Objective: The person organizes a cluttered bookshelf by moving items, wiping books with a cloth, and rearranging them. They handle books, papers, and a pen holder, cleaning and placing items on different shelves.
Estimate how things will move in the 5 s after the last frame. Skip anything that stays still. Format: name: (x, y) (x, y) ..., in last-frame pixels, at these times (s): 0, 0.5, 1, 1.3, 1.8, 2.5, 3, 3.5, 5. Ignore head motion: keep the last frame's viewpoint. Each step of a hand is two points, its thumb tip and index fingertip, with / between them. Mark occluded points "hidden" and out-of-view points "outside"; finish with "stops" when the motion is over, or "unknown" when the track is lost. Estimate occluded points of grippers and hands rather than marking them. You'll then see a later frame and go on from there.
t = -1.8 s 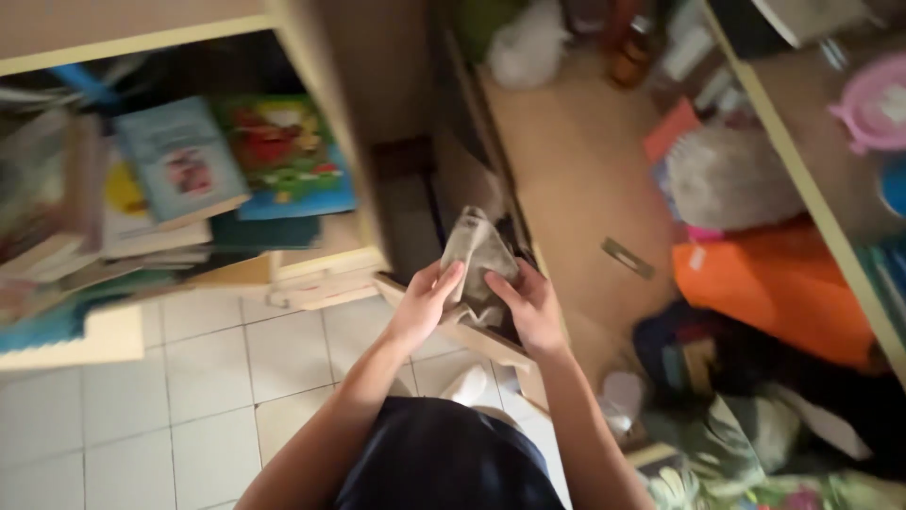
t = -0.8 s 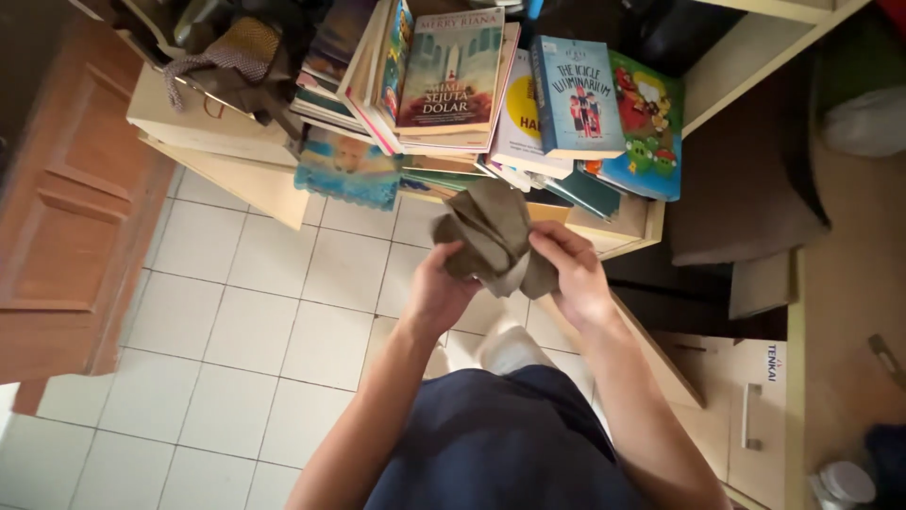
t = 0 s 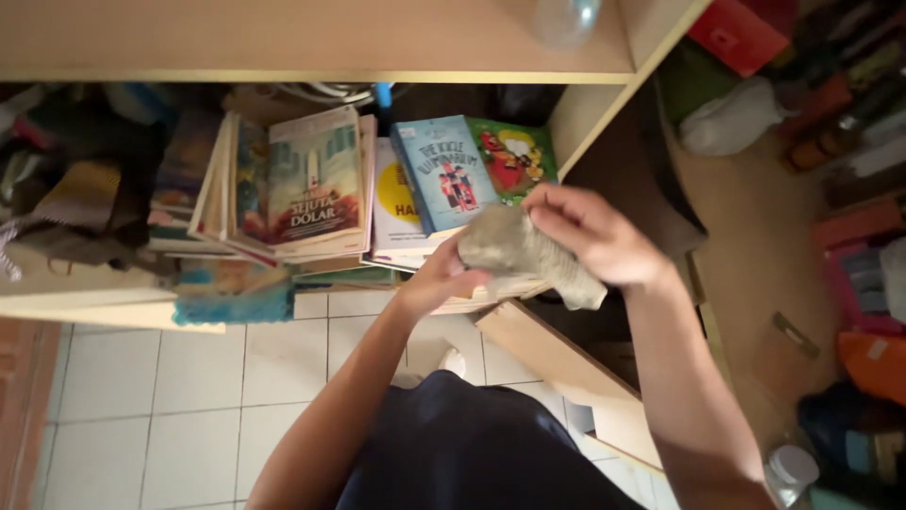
olive-grey cleaning cloth: (527, 252) (516, 261) (555, 267) (531, 264) (542, 267) (587, 263) (570, 270) (511, 226) (260, 296)
light blue paperback, The Icicle Illuminarium: (446, 173) (446, 173) (446, 173) (446, 173) (446, 173) (446, 173) (472, 175) (484, 223) (237, 233)
left hand: (480, 267)/(480, 213) (502, 250)/(499, 235) (523, 258)/(516, 238) (500, 254)/(486, 235) (512, 275)/(513, 248) (538, 249)/(517, 245) (484, 182)/(436, 172) (455, 222)/(460, 201) (143, 248)/(233, 211)
right hand: (533, 218)/(525, 221) (560, 278)/(575, 226) (589, 258)/(586, 236) (568, 249)/(561, 226) (589, 267)/(591, 243) (596, 256)/(590, 246) (576, 262)/(576, 252) (536, 272)/(511, 218) (294, 326)/(273, 286)

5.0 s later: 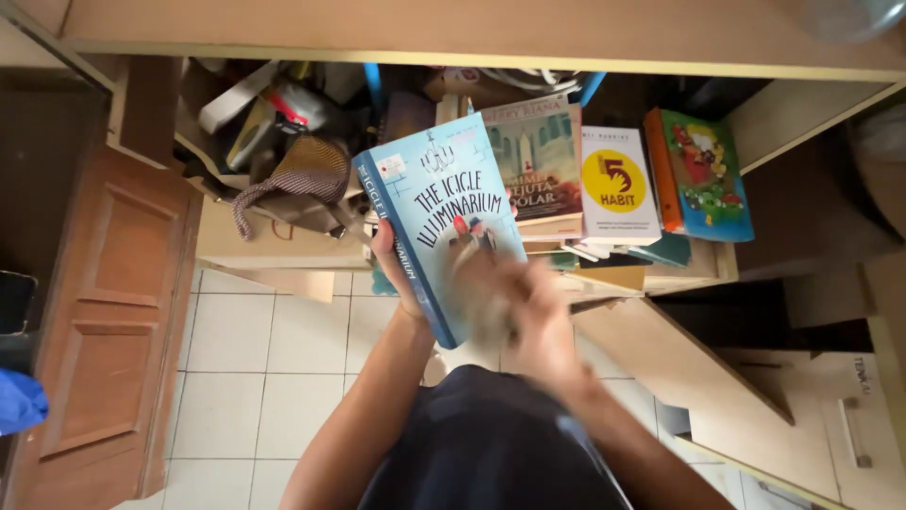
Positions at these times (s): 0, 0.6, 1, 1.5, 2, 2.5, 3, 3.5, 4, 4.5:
olive-grey cleaning cloth: (484, 290) (517, 253) (493, 216) (478, 289) (598, 269) (719, 237) (752, 66) (830, 73) stops
light blue paperback, The Icicle Illuminarium: (442, 224) (431, 265) (472, 283) (449, 228) (470, 222) (503, 223) (565, 207) (556, 192) (491, 74) (397, 33)
left hand: (378, 233)/(453, 205) (389, 249)/(403, 235) (438, 285)/(427, 223) (399, 243)/(397, 198) (416, 231)/(416, 194) (447, 232)/(444, 190) (513, 216)/(502, 174) (534, 179)/(498, 156) (491, 196)/(459, 144) (382, 128)/(375, 83)
right hand: (497, 319)/(490, 281) (517, 249)/(523, 225) (512, 252)/(502, 201) (506, 320)/(485, 277) (613, 251)/(608, 240) (744, 216)/(742, 195) (764, 32)/outside (622, 229)/(626, 179) (530, 110)/(507, 110) (442, 92)/(414, 162)

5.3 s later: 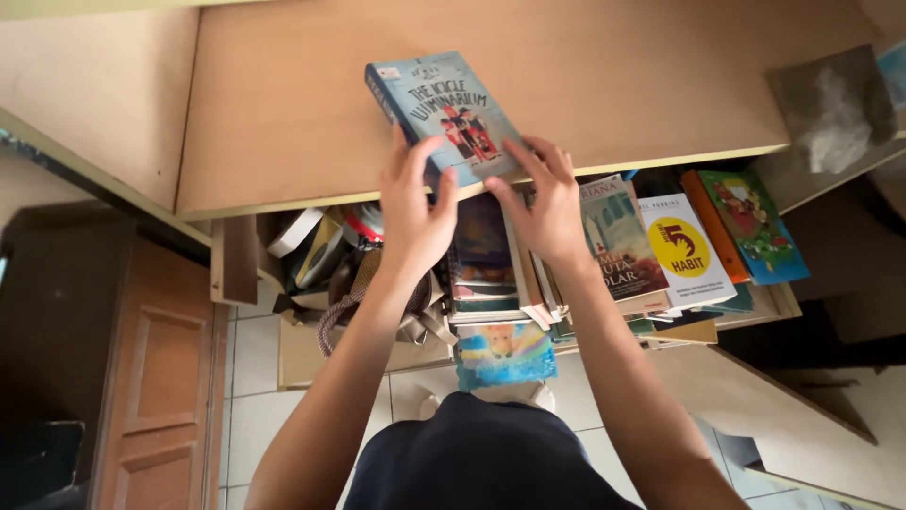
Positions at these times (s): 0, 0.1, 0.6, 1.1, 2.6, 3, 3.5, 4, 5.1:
light blue paperback, The Icicle Illuminarium: (446, 122) (452, 117) (507, 145) hidden hidden hidden hidden (485, 107) (485, 107)
large dark green hardcover with metal corners: (729, 300) (729, 300) (729, 300) (729, 300) (729, 300) (729, 300) (714, 283) (726, 283) (807, 366)
Angry Birds binder with orange spine: (745, 225) (745, 225) (745, 225) (745, 225) (724, 217) (740, 225) (744, 232) stops
left hand: (454, 170)/(437, 137) (468, 175)/(446, 135) (471, 180)/(461, 135) (454, 340)/(453, 332) (671, 345)/(660, 331) (626, 266)/(679, 256) (634, 255)/(681, 233) (638, 265)/(685, 233) (707, 282)/(758, 259)
right hand: (488, 183)/(508, 143) (488, 182)/(510, 140) (521, 182)/(550, 144) (595, 375)/(593, 370) (732, 251)/(715, 262) (748, 257)/(726, 262) (701, 291)/(697, 302) (711, 305)/(703, 310) (804, 422)/(796, 416)

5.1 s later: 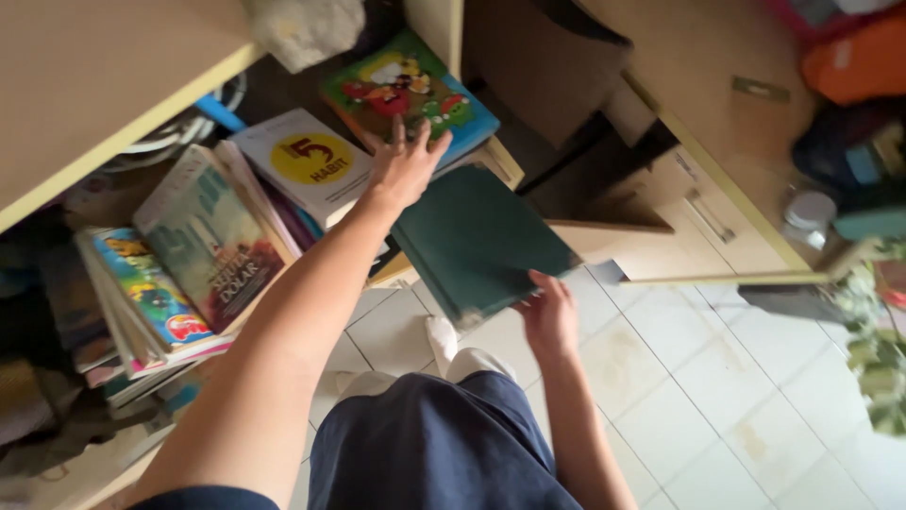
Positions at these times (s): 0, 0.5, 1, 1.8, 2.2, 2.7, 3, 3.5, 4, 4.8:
olive-grey cleaning cloth: (304, 25) (304, 25) (304, 25) outside outside outside outside (111, 320) outside outside
large dark green hardcover with metal corners: (481, 244) (510, 279) (65, 407) outside outside outside outside outside outside outside
left hand: (419, 179)/(446, 130) (423, 220)/(446, 201) (212, 432)/(182, 397) (138, 491)/(96, 450) outside/(52, 504) outside outside outside outside/(32, 487) outside
right hand: (539, 274)/(534, 271) (630, 299)/(616, 277) (288, 289)/(271, 273) (46, 361)/(38, 349) outside outside outside (62, 335)/(90, 303) outside outside

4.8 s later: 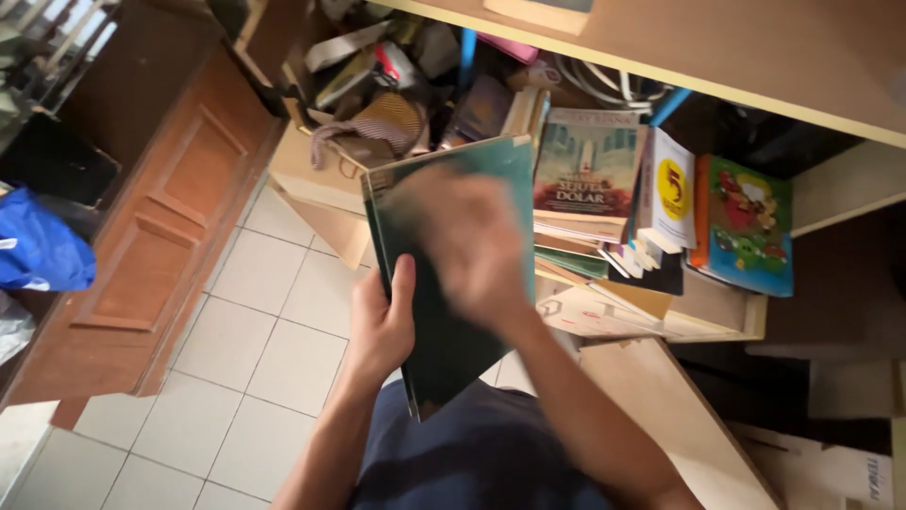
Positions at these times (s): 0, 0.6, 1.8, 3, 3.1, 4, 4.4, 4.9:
olive-grey cleaning cloth: (422, 205) (543, 242) (620, 190) stops
large dark green hardcover with metal corners: (450, 269) (446, 206) (419, 50) outside outside outside hidden hidden
left hand: (407, 261)/(410, 293) (376, 203)/(404, 199) (470, 77)/(451, 42) outside outside (542, 183)/(561, 169) (678, 299)/(674, 298) (659, 295)/(654, 298)
right hand: (434, 232)/(430, 193) (550, 248)/(549, 218) (435, 195)/(451, 166) (394, 4)/outside outside (591, 240)/(600, 227) (685, 302)/(753, 277) (704, 300)/(736, 256)

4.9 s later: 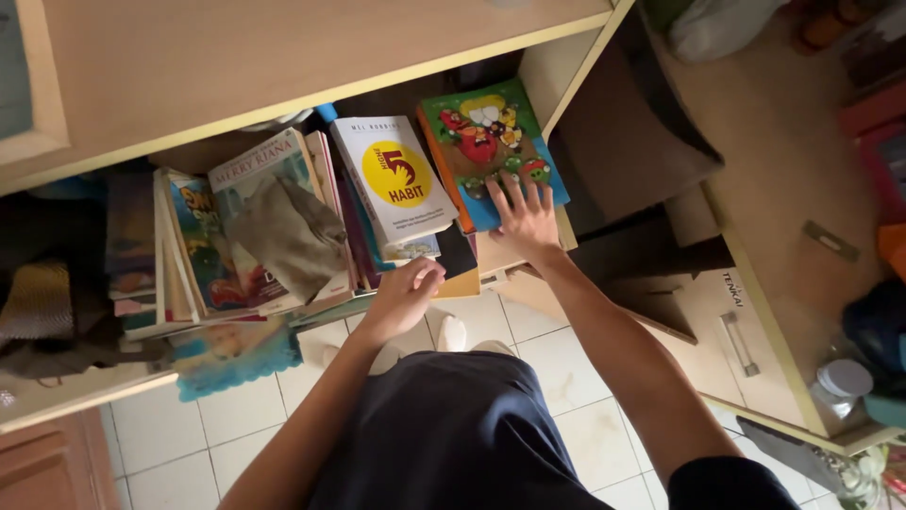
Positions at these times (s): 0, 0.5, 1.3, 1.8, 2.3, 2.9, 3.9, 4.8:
Angry Birds binder with orange spine: (493, 153) (510, 123) (560, 156) (562, 159) (565, 149) (568, 152) (568, 151) (564, 144)
bunch of thin notebooks with pale pink cover: hidden (482, 138) (508, 162) (504, 165) (518, 158) (521, 161) (504, 162) (502, 163)
left hand: (435, 274)/(439, 274) (494, 201)/(487, 177) (523, 189)/(501, 182) (480, 191)/(480, 187) (557, 243)/(514, 172) (527, 245)/(499, 175) (516, 243)/(474, 176) (519, 244)/(493, 175)
right hand: (499, 228)/(491, 178) (510, 196)/(537, 150) (532, 245)/(556, 217) (555, 250)/(580, 216) (548, 254)/(556, 233) (545, 259)/(549, 234) (542, 229)/(552, 220) (531, 207)/(550, 207)

